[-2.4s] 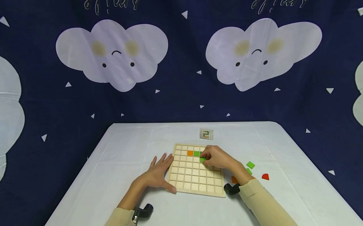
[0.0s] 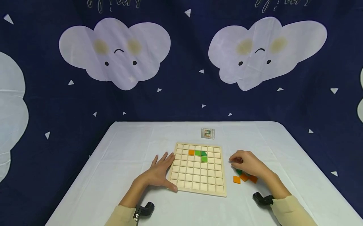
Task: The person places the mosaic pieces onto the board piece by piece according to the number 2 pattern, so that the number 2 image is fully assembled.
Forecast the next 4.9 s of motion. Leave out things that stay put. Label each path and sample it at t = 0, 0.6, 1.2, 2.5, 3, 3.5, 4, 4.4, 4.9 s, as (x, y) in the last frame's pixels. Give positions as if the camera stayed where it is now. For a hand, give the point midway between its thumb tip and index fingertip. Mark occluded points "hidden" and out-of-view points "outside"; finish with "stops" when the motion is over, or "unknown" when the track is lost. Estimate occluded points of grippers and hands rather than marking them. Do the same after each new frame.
dark green quarter-circle tile: (239, 171) (239, 171) (237, 172) (230, 169) (223, 167) (214, 165) (209, 164) (205, 164) (204, 165)
right hand: (231, 164) (239, 165) (239, 169) (230, 170) (223, 168) (215, 166) (209, 165) (205, 165) (204, 166)

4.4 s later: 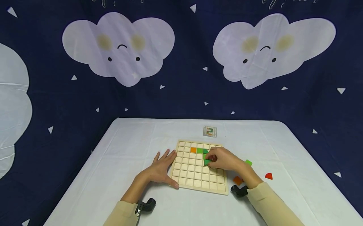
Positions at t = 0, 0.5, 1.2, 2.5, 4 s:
right hand: (207, 163) (206, 164) (208, 163) (230, 161) (247, 163)

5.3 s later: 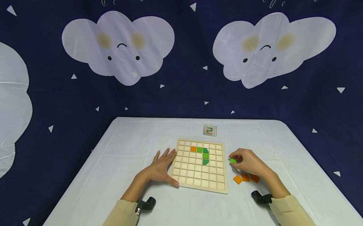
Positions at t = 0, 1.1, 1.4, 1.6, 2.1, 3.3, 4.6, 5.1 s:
light green square tile: (233, 161) (217, 159) (213, 159) (211, 159) (207, 160) (198, 161) stops
right hand: (231, 163) (215, 160) (211, 160) (209, 160) (204, 160) (197, 163) (207, 160) (211, 160)

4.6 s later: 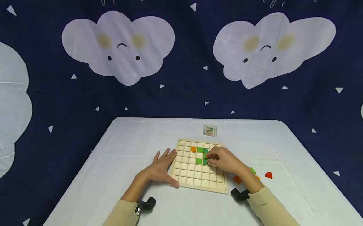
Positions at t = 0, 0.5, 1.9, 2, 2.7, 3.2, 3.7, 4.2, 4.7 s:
right hand: (207, 160) (211, 160) (221, 161) (221, 161) (227, 160) (236, 158) (246, 159) (257, 164) (261, 169)

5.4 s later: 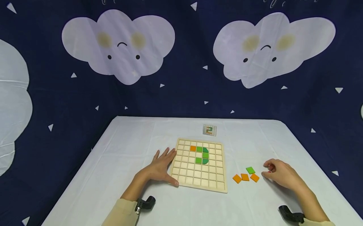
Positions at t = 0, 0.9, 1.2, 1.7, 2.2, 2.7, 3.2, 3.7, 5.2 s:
red quarter-circle tile: hidden (271, 173) (271, 174) (268, 173) (266, 173) (264, 170) (255, 166) (245, 163) (230, 160)
right hand: (264, 171) (269, 175) (271, 176) (267, 173) (266, 174) (265, 171) (255, 167) (246, 165) (230, 161)

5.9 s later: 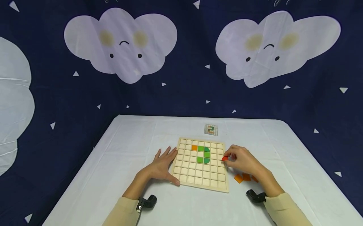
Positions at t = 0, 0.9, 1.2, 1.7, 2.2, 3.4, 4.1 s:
red quarter-circle tile: (225, 159) (215, 157) (212, 156) (205, 157) (198, 157) (193, 159) (193, 159)
right hand: (225, 160) (215, 159) (211, 158) (205, 159) (199, 159) (193, 161) (196, 159)

